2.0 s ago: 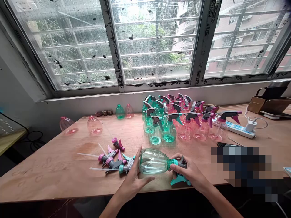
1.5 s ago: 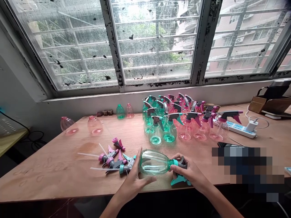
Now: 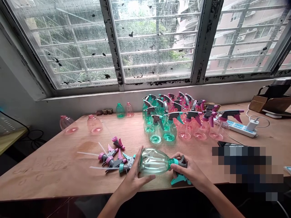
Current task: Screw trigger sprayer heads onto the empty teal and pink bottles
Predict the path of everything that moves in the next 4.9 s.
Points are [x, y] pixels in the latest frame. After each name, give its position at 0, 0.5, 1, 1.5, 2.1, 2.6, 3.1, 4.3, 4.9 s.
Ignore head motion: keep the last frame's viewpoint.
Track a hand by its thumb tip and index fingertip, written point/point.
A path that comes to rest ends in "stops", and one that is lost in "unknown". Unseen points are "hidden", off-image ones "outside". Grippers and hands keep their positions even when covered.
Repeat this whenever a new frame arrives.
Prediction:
left hand: [153, 174]/[143, 146] [154, 173]/[143, 146] [148, 164]/[148, 149] [150, 177]/[145, 148] [149, 173]/[144, 148] [150, 174]/[144, 147] [150, 177]/[142, 147] [149, 177]/[141, 147] [149, 179]/[141, 147]

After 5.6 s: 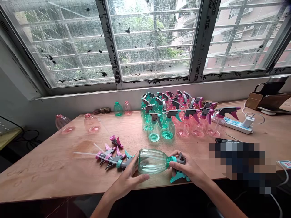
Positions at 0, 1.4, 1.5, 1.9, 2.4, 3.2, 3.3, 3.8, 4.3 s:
translucent teal bottle: [153, 162] [154, 162] [157, 160] [151, 173] [150, 170] [148, 170] [150, 174] [151, 168] [148, 178]
teal and grey trigger sprayer head: [179, 165] [184, 172] [187, 171] [181, 174] [182, 175] [179, 182] [181, 184] [182, 184] [180, 179]
left hand: [148, 174]/[142, 146] [148, 183]/[137, 142] [147, 179]/[143, 141] [147, 196]/[136, 151] [146, 192]/[135, 152] [146, 193]/[134, 152] [139, 183]/[137, 155] [131, 176]/[137, 162] [143, 203]/[138, 158]
right hand: [168, 162]/[172, 161] [176, 163]/[175, 164] [178, 161]/[178, 164] [170, 171]/[173, 168] [169, 176]/[171, 170] [167, 175]/[169, 174] [168, 171]/[170, 180] [169, 167]/[169, 181] [166, 187]/[167, 180]

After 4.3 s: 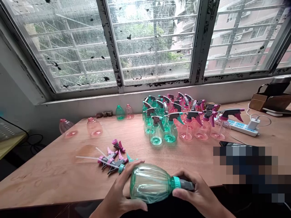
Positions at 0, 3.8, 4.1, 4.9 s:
translucent teal bottle: [151, 183] [133, 111] stops
teal and grey trigger sprayer head: [184, 185] [135, 101] stops
translucent teal bottle: [120, 113] [98, 148] [111, 147] [125, 146]
teal and grey trigger sprayer head: [126, 166] [223, 122] [214, 129] [177, 158]
left hand: [146, 210]/[140, 162] [116, 155]/[106, 128] [125, 156]/[114, 128] [140, 175]/[86, 129]
right hand: [171, 194]/[171, 186] [229, 126]/[221, 134] unknown

